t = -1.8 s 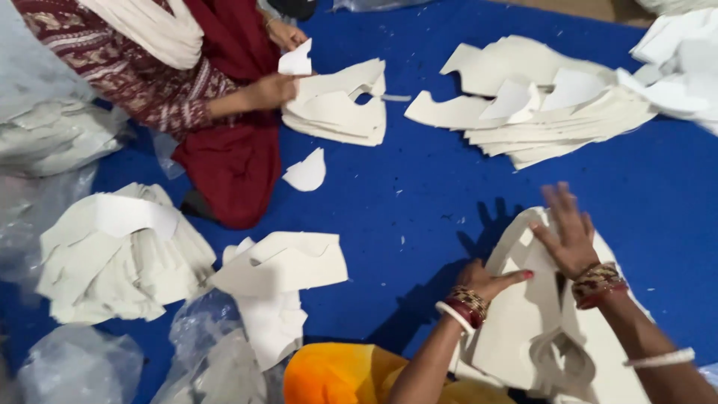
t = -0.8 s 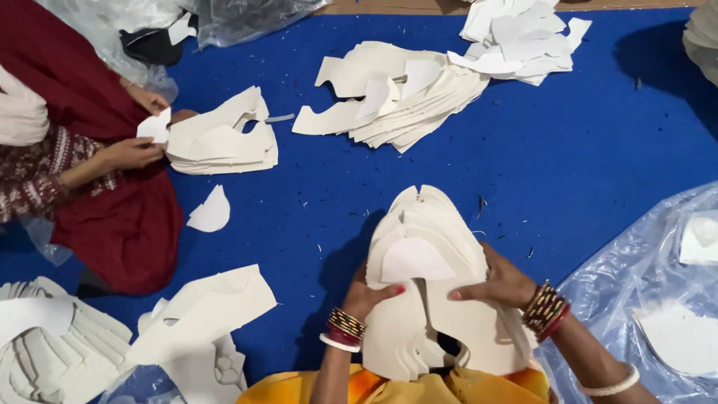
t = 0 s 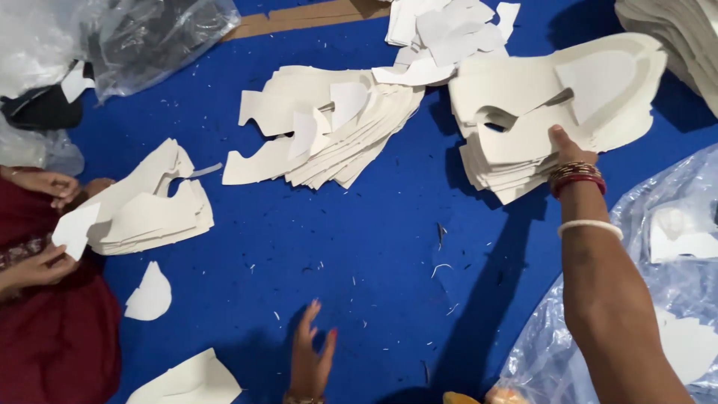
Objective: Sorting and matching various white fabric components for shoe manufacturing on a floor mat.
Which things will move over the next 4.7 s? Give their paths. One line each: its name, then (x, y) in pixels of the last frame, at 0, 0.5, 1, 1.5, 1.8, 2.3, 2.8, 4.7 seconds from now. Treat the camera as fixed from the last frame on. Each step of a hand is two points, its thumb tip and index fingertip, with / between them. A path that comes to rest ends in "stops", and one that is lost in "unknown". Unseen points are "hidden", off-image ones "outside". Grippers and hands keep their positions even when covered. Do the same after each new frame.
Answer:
thick stack of cream shoe uppers: (550, 112) (356, 210) stops
cream U-shaped shoe upper: (188, 384) (172, 396) (173, 341) (173, 394) (354, 377) (393, 267) (404, 275) (386, 285)
left hand: (333, 326)/(311, 300) (237, 380)/(183, 389) (169, 380)/outside outside (318, 396)/(331, 357) (365, 264)/(348, 243) (413, 288)/(396, 254) (476, 361)/(462, 294)
right hand: (551, 121)/(575, 135) (505, 220)/(518, 204) (443, 308)/(446, 295) (421, 320)/(420, 306) (385, 363)/(356, 301) (410, 257)/(415, 234) (412, 257)/(399, 232) (502, 309)/(501, 309)

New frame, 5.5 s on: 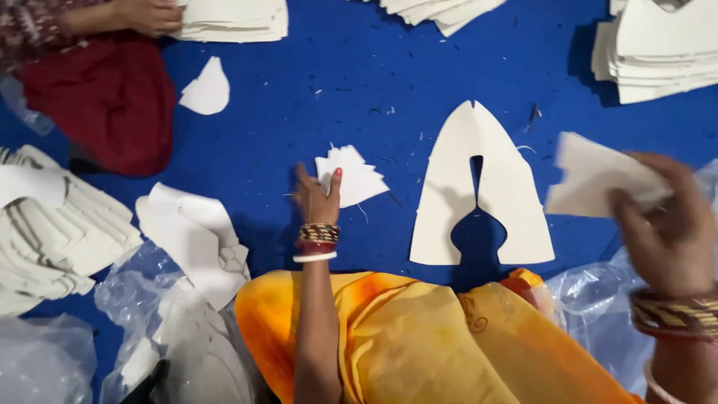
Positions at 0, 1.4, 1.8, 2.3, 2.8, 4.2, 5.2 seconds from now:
small white rounded toe piece: (600, 177) (479, 137) (478, 136) (478, 138) (478, 141) (485, 155) (485, 155)
left hand: (346, 173)/(308, 160) (471, 149)/(459, 127) (472, 149)/(460, 128) (473, 150)/(460, 128) (467, 189)/(456, 151) (232, 265)/(221, 258) (207, 245)/(150, 243)
right hand: (618, 199)/(630, 165) (493, 140)/(509, 130) (494, 140)/(509, 130) (489, 141)/(513, 130) (464, 154)/(470, 120) (594, 245)/(602, 228) (586, 236)/(590, 226)

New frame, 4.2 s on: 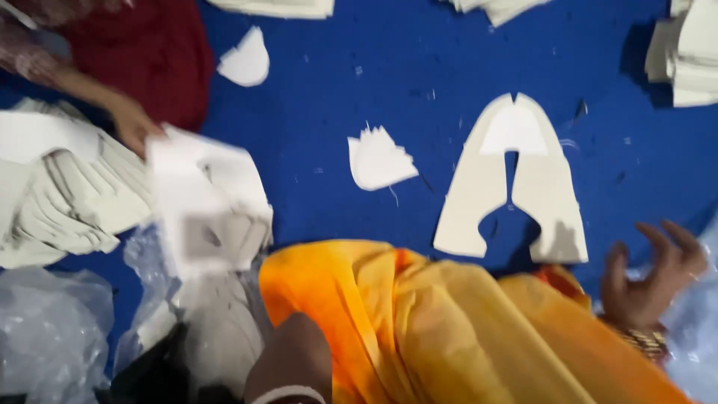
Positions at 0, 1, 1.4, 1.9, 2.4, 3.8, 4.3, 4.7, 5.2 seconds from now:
cream U-shaped shoe upper: (202, 196) (190, 186) (539, 209) (517, 216) (532, 194) (534, 183) stops
small white rounded toe piece: hidden hidden hidden hidden hidden hidden hidden (400, 139) (476, 149)
left hand: (244, 222)/(232, 213) (215, 199)/(156, 191) (442, 361)/(453, 247) (468, 242)/(483, 193) (493, 152)/(487, 112) (387, 160)/(353, 142) (389, 162)/(361, 152) (400, 154)/(384, 148) (426, 136)/(411, 134)
right hand: (630, 237)/(644, 219) (627, 226)/(634, 215) (636, 256)/(645, 171) (585, 262)/(560, 227) (578, 177)/(597, 137) (506, 160)/(514, 123) (506, 159)/(514, 122) (471, 170)/(475, 143) (497, 170)/(500, 158)

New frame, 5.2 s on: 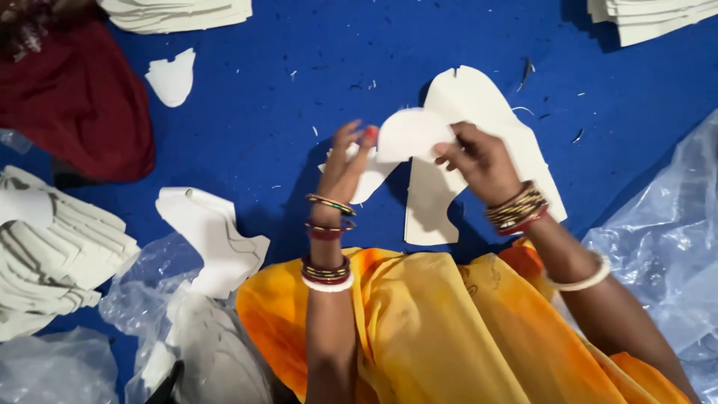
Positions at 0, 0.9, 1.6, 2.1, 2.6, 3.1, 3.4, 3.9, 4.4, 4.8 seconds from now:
cream U-shaped shoe upper: (213, 238) (213, 238) (213, 238) (213, 238) (213, 238) (213, 238) (221, 228) (178, 211) (373, 205) (385, 136)
folded cream shoe upper with white heel lining: hidden hidden hidden hidden hidden hidden hidden (228, 202) (307, 120) (342, 65)
small white rounded toe piece: (413, 135) (489, 91) (489, 94) (487, 97) (485, 102) (471, 101) stops
left hand: (366, 132)/(360, 134) (463, 120)/(453, 107) (467, 122)/(454, 101) (466, 124)/(447, 97) (464, 127)/(441, 109) (405, 190)/(382, 153) (238, 219)/(188, 230) (217, 228)/(203, 223) (340, 190)/(279, 152) (341, 95)/(301, 58)
right hand: (439, 150)/(441, 138) (492, 113)/(503, 107) (490, 116)/(503, 108) (488, 118)/(502, 108) (467, 123)/(473, 87) (443, 132)/(445, 91) (437, 135)/(440, 91) (428, 125)/(439, 80) (369, 165)/(348, 138) (438, 137)/(406, 135)

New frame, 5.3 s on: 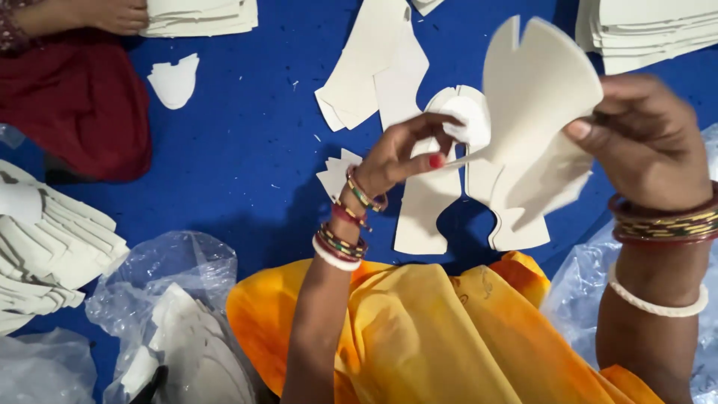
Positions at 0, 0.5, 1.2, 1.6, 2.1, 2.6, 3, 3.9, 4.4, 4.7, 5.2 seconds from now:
cream U-shaped shoe upper: (527, 129) (484, 163) (464, 179) (470, 182) stops
fanned bunch of small white toe pieces: (340, 177) (340, 177) (340, 177) (340, 177) (340, 177) (357, 187) (356, 183) (362, 171) (369, 176) (331, 186) (331, 186)
small white rounded toe piece: hidden hidden hidden hidden hidden hidden hidden (381, 170) (422, 149) (502, 142) (488, 159)
left hand: (432, 158)/(459, 124) (432, 162)/(432, 152) (431, 152)/(415, 153) (368, 169)/(340, 148) (396, 123)/(390, 101) (352, 181)/(303, 163) (350, 172)/(336, 165) (381, 194)/(371, 161) (363, 186)/(357, 160) (326, 194)/(265, 165) (466, 176)/(468, 166)
right hand: (572, 130)/(570, 104) (525, 129)/(524, 90) (459, 136)/(458, 113) (438, 144)/(436, 113) (435, 152)/(433, 121) (436, 148)/(435, 116) (388, 199)/(386, 171) (391, 208)/(391, 181) (453, 159)/(451, 151) (543, 129)/(543, 123) (501, 164)/(510, 139)

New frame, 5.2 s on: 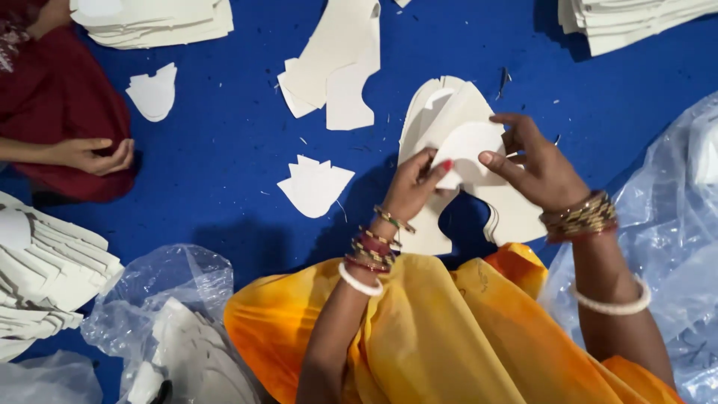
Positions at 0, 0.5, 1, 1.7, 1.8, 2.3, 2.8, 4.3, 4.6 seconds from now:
folded cream shoe upper with white heel lining: (337, 67) (337, 67) (337, 67) (337, 67) (337, 67) (337, 67) (337, 67) (350, 59) (344, 42)
small white rounded toe piece: (469, 154) (455, 117) (451, 119) (450, 123) (449, 122) (454, 112) stops
left hand: (449, 174)/(450, 162) (439, 130)/(432, 121) (442, 134)/(431, 126) (441, 137)/(428, 131) (442, 138)/(429, 132) (451, 145)/(445, 119) (451, 210)/(447, 161) (375, 39)/(330, 5) (342, 40)/(317, 6)
right hand: (481, 160)/(489, 133) (473, 122)/(480, 110) (469, 121)/(475, 106) (467, 126)/(473, 112) (468, 127)/(473, 112) (432, 151)/(437, 113) (431, 152)/(451, 105) (474, 136)/(470, 121) (495, 128)/(491, 115)

